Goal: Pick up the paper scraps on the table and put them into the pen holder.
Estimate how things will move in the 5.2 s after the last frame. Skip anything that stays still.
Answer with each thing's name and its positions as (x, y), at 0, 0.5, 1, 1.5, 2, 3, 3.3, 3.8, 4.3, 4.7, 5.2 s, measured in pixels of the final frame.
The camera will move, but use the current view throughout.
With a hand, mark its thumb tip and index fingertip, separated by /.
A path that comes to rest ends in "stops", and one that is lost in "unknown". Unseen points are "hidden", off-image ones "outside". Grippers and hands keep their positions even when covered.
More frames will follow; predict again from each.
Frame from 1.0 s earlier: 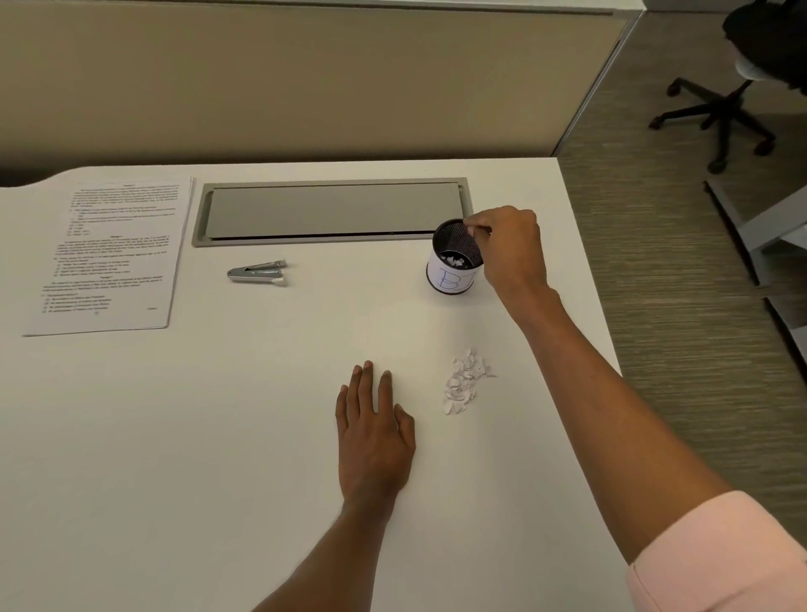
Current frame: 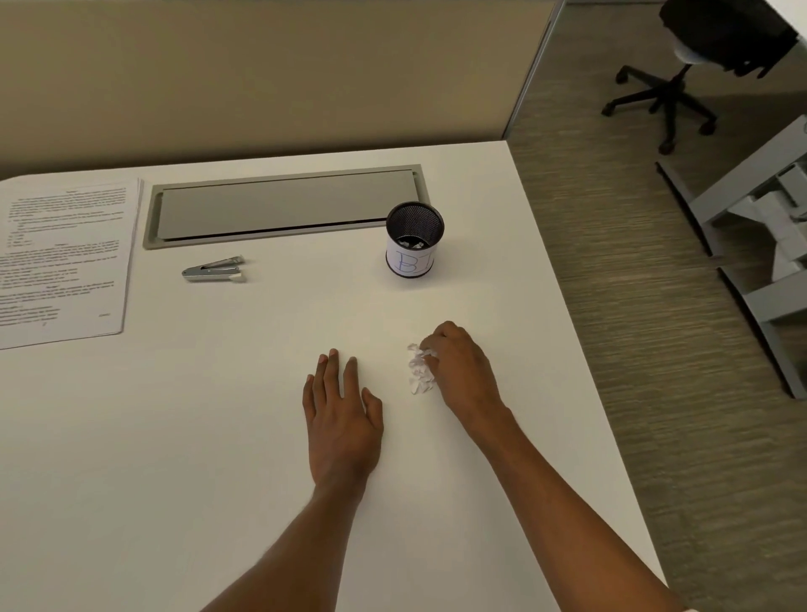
small bunch of white paper scraps: (426, 355) (431, 339) (415, 221) (416, 229) hidden hidden hidden hidden hidden hidden hidden
bunch of white paper scraps: (420, 377) (420, 377) (420, 377) (420, 377) (420, 377) (414, 356) (424, 368) (444, 269) (417, 212) hidden hidden
right hand: (439, 359)/(427, 351) (436, 342)/(433, 335) (422, 224)/(422, 217) (428, 215)/(420, 205) (442, 314)/(441, 298) (409, 372)/(409, 340) (441, 382)/(428, 374) (440, 279)/(442, 267) (420, 208)/(419, 201) (446, 221)/(437, 214) (402, 358)/(413, 336)

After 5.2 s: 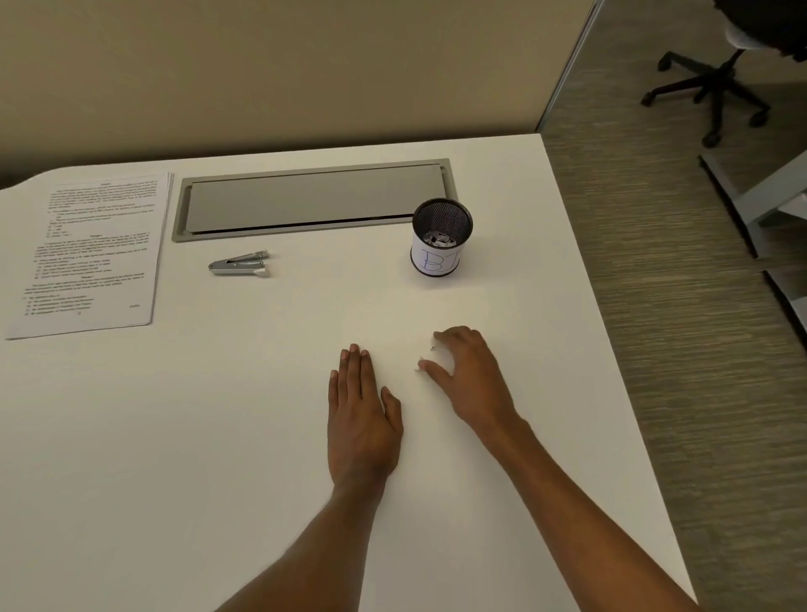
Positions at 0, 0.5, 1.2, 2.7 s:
few tiny white paper scraps: (425, 361) (441, 360) (462, 359) hidden
right hand: (424, 360)/(436, 338) (448, 388)/(433, 381) (474, 365)/(464, 358) (458, 207)/(447, 209)

